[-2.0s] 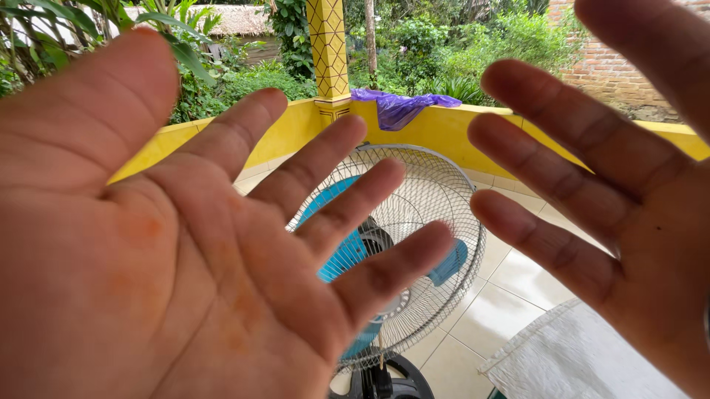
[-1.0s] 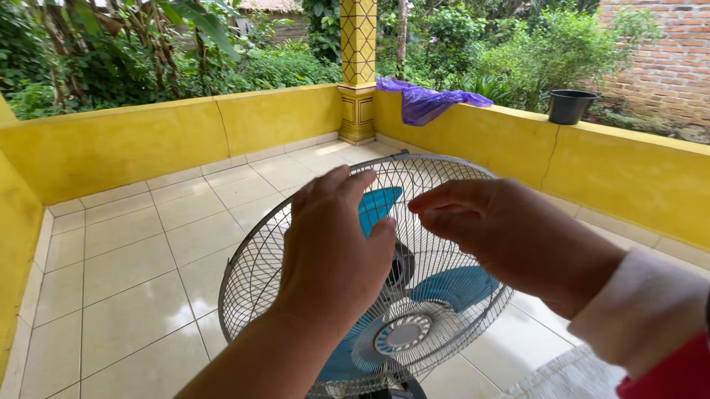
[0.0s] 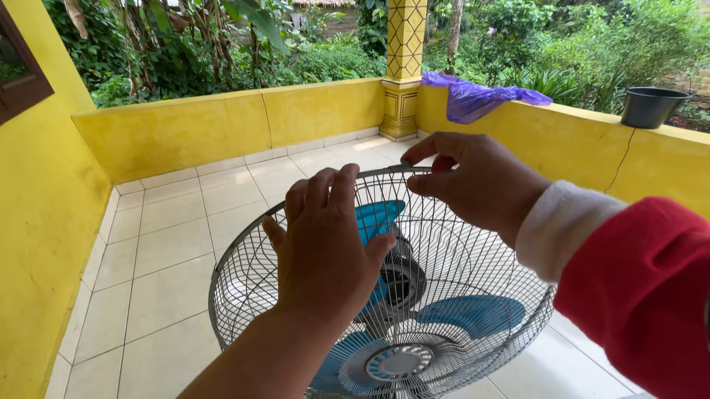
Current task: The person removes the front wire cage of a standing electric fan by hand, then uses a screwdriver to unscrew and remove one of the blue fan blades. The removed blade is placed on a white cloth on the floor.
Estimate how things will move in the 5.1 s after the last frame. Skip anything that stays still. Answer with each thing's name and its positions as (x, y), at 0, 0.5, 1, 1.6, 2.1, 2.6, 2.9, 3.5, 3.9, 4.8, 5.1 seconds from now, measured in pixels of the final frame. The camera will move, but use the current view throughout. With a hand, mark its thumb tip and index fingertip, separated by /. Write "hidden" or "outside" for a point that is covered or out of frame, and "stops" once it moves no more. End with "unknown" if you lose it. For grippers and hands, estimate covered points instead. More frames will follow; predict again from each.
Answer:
front wire fan cage: (386, 299) (388, 302) (390, 303) (398, 307) (396, 306) (400, 302) (399, 299) (388, 296) (400, 287) stops
left hand: (390, 242)/(349, 165) (396, 264)/(350, 156) (400, 268)/(356, 171) (404, 273)/(361, 172) (405, 272)/(362, 171) (406, 273)/(361, 173) (403, 274)/(359, 180) (405, 201)/(372, 166) (409, 190)/(401, 171) (409, 195)/(402, 181) (415, 189)/(399, 184)
right hand: (408, 185)/(409, 166) (403, 192)/(406, 164) (388, 187)/(408, 168) (379, 186)/(419, 173) (380, 175)/(421, 171) (371, 180)/(425, 177) (372, 182)/(422, 173) (402, 181)/(416, 173) (416, 178)/(422, 172) (416, 178)/(422, 178) (418, 182)/(422, 179)

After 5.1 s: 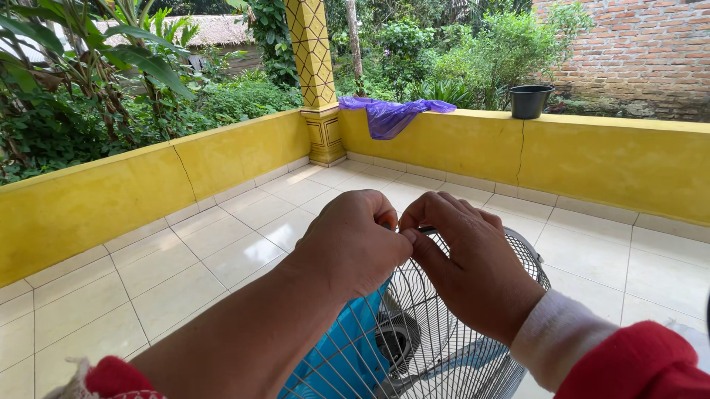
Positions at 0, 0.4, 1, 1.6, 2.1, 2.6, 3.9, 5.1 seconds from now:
front wire fan cage: (410, 344) (408, 348) (372, 365) (363, 390) (378, 377) (386, 362) (374, 369) (378, 364)
standing fan with blue blades: (394, 337) (394, 342) (380, 353) (369, 369) (361, 352) (364, 345) (352, 351) (358, 346)
left hand: (410, 245)/(389, 243) (406, 251)/(392, 233) (349, 261)/(341, 251) (288, 302)/(278, 286) (272, 314)/(265, 300) (216, 368)/(225, 382) (244, 375)/(225, 373) (246, 336)/(240, 366)
right hand: (411, 237)/(413, 231) (408, 234)/(415, 233) (396, 244)/(423, 242) (405, 271)/(437, 261) (380, 305)/(401, 280) (338, 361)/(350, 309) (318, 354)/(295, 252) (328, 355)/(305, 257)

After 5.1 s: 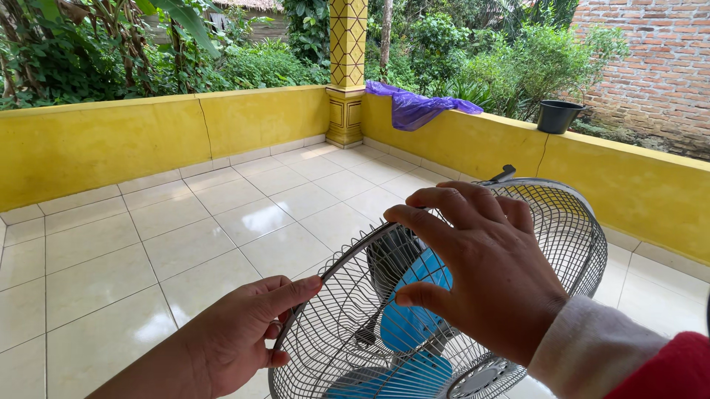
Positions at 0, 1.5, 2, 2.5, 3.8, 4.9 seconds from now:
front wire fan cage: (442, 316) (429, 303) (438, 306) (417, 312) (433, 323) (451, 332)
standing fan with blue blades: (422, 299) (435, 287) (446, 293) (419, 302) (430, 290) (449, 303)
left hand: (312, 276)/(298, 304) (424, 273)/(400, 217) (406, 269)/(407, 222) (503, 269)/(503, 229) (530, 302)/(546, 223) (524, 334)/(558, 245)
right hand: (400, 300)/(395, 210) (425, 284)/(403, 203) (474, 259)/(465, 206) (516, 243)/(502, 212) (530, 240)/(531, 267) (537, 271)/(555, 296)

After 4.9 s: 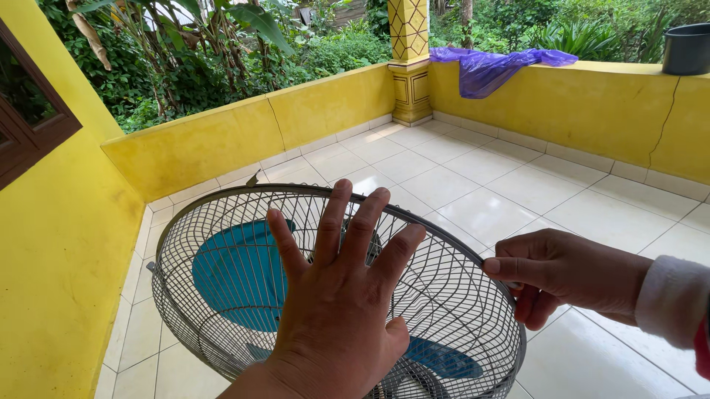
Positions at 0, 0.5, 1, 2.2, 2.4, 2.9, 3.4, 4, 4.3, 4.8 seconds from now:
front wire fan cage: (333, 310) (341, 318) (329, 310) (329, 301) (330, 298) (323, 292) (342, 284) (336, 282) (341, 281) (349, 284)
standing fan with blue blades: (338, 283) (347, 289) (344, 281) (345, 296) (345, 297) (334, 296) (333, 287) (327, 286) (327, 284) (334, 288)
left hand: (396, 321)/(416, 230) (392, 321)/(416, 235) (407, 313)/(419, 228) (398, 343)/(386, 378) (392, 340)/(380, 379) (374, 349)/outside (356, 351)/(330, 396) (337, 335)/(314, 383) (339, 338)/(318, 380) (354, 343)/(310, 391)
right hand: (485, 258)/(509, 288) (486, 262)/(512, 296) (497, 292)/(521, 283) (496, 316)/(525, 303) (551, 328)/(542, 334) (531, 384)/(509, 385) (508, 383)/(490, 388) (495, 384)/(483, 396) (497, 383)/(488, 391) (501, 388)/(494, 398)

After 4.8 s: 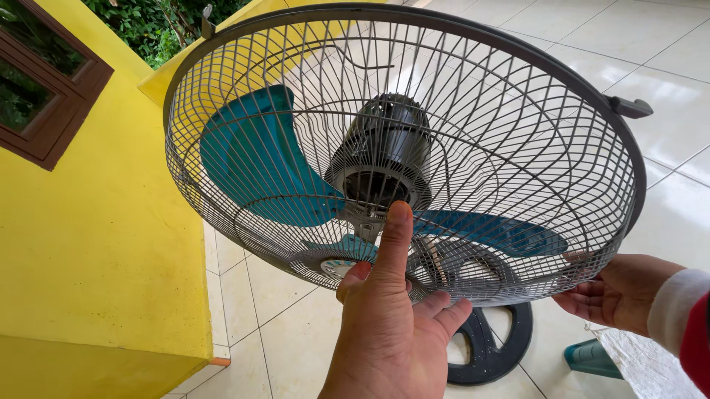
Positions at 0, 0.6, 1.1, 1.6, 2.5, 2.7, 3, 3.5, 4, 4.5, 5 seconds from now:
front wire fan cage: (394, 177) (409, 185) (430, 177) (436, 177) (417, 187) (414, 187) (419, 185) (410, 179) (411, 184) (460, 267) outside
standing fan with blue blades: (378, 183) (400, 183) (427, 178) (443, 174) (436, 173) stops
left hand: (402, 215)/(368, 274) (390, 210)/(378, 269) (335, 190)/(317, 256) (290, 159)/(258, 224) (254, 131)/(255, 164) (264, 135)/(262, 160) (281, 124)/(276, 132) (245, 91)/(253, 109) (230, 78)/(258, 101) (325, 114)/(343, 141) unknown
right hand: (571, 263)/(563, 272) (666, 222)/(627, 251) (688, 165)/(698, 212) outside (664, 56)/outside (590, 57)/outside (571, 23)/(595, 8) outside outside outside unknown

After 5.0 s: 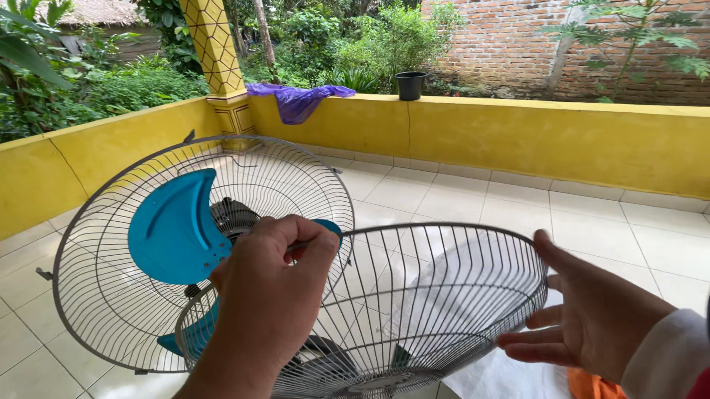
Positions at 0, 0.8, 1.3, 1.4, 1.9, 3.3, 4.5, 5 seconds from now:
front wire fan cage: (377, 316) (526, 360) (515, 313) (512, 301) (509, 288) (489, 264) (495, 259) (495, 259)
screwdriver: hidden hidden hidden hidden hidden (620, 387) outside (674, 392)
left hand: (334, 236)/(324, 245) (454, 368)/(441, 372) (420, 329)/(370, 327) (423, 319)/(402, 330) (430, 330)/(401, 324) (434, 308)/(403, 305) (554, 318)/(538, 321) (570, 313)/(551, 315)
right hand: (541, 236)/(557, 292) outside (648, 364)/(654, 357) (638, 356)/(647, 347) (619, 362)/(625, 367) (582, 358)/(587, 376) outside (652, 383)/(665, 392)

